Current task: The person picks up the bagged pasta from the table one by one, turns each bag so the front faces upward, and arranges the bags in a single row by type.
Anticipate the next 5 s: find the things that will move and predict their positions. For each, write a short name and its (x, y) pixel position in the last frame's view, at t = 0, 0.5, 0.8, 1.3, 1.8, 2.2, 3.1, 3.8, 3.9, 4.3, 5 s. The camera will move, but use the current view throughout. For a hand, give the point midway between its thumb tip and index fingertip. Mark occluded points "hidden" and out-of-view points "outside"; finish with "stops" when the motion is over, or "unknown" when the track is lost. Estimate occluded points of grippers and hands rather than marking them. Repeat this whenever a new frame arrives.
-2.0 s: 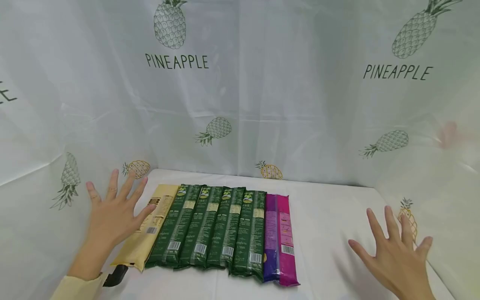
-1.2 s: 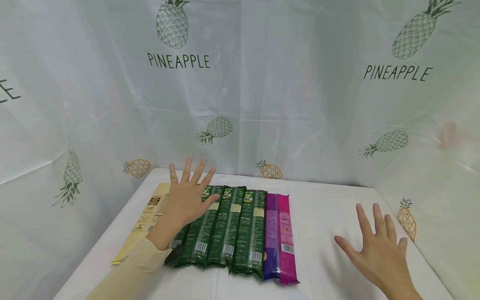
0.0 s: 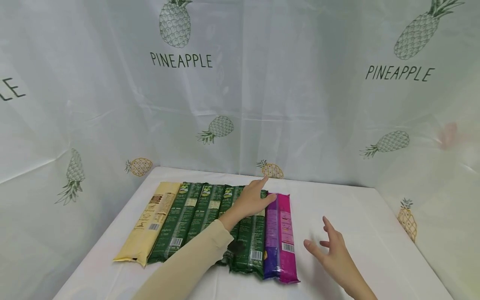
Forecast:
pink and purple pasta bag: (279, 235) (279, 235) (279, 234) (281, 234) (287, 233) (288, 234) (288, 230) (282, 220) (283, 218) (283, 217) (283, 213)
left hand: (274, 187) (276, 195) (273, 197) (276, 202) (279, 203) (281, 203) (284, 200) (281, 185) stops
right hand: (319, 232) (300, 245) (292, 251) (294, 255) (301, 252) (302, 253) (301, 248) (292, 234) (293, 233) (294, 232) (293, 229)

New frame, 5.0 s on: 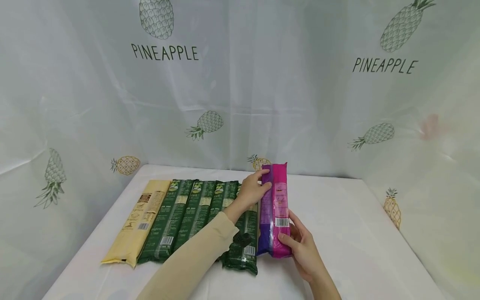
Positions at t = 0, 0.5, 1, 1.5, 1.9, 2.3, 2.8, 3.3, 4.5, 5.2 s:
left hand: (272, 177) (277, 179) (275, 176) (279, 175) (277, 175) (279, 172) (279, 174) (273, 171) (268, 168) (269, 167)

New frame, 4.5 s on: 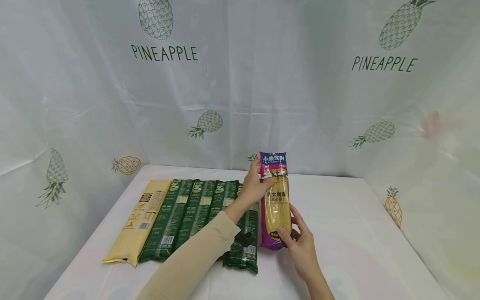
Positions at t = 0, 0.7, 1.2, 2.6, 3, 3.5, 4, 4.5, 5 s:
pink and purple pasta bag: (275, 200) (274, 199) (273, 200) (276, 201) (280, 203) (299, 207) (320, 214) stops
left hand: (268, 168) (269, 166) (266, 166) (268, 174) (270, 175) (289, 181) (309, 191) (309, 194) (307, 196)
right hand: (286, 219) (287, 217) (286, 220) (289, 221) (295, 221) (315, 227) (339, 233) stops

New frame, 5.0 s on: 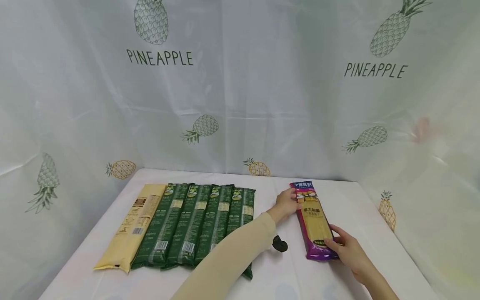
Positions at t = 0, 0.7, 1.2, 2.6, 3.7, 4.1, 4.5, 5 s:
green pasta bag with red label: (239, 223) (239, 223) (239, 223) (239, 223) (242, 228) (249, 226) (249, 226) (254, 224)
left hand: (302, 199) (304, 199) (304, 200) (244, 185) (238, 200) (247, 198) (248, 198) (249, 194)
right hand: (332, 234) (331, 234) (331, 233) (278, 232) (254, 250) (261, 247) (261, 247) (266, 243)

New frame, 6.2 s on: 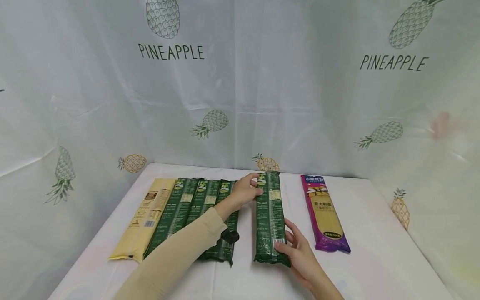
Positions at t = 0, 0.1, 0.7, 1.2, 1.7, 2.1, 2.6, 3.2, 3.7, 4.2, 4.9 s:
green pasta bag with red label: (271, 217) (271, 217) (267, 213) (267, 210) stops
left hand: (263, 184) (264, 184) (273, 180) (273, 179) (266, 181) (266, 179) (265, 178) (268, 177) (265, 178) stops
right hand: (280, 232) (280, 232) (276, 230) (273, 227) (267, 229) (275, 224) (272, 228) (274, 226) (272, 227) (275, 226) (276, 224)

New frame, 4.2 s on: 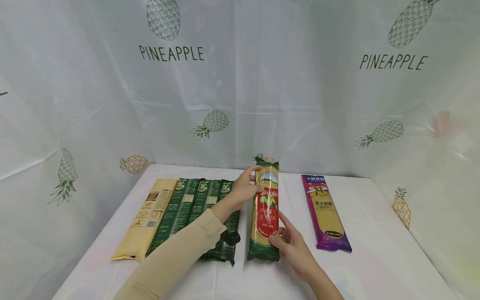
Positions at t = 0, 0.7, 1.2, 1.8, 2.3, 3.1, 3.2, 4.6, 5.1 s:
green pasta bag with red label: (265, 209) (267, 209) (268, 209) (270, 212) (272, 213) (286, 212) (291, 211) (298, 210) (299, 210)
left hand: (265, 177) (263, 176) (263, 178) (263, 184) (264, 186) (279, 185) (281, 185) (288, 190) (289, 192)
right hand: (276, 225) (277, 224) (278, 224) (280, 226) (283, 228) (300, 227) (304, 226) (313, 224) (314, 223)

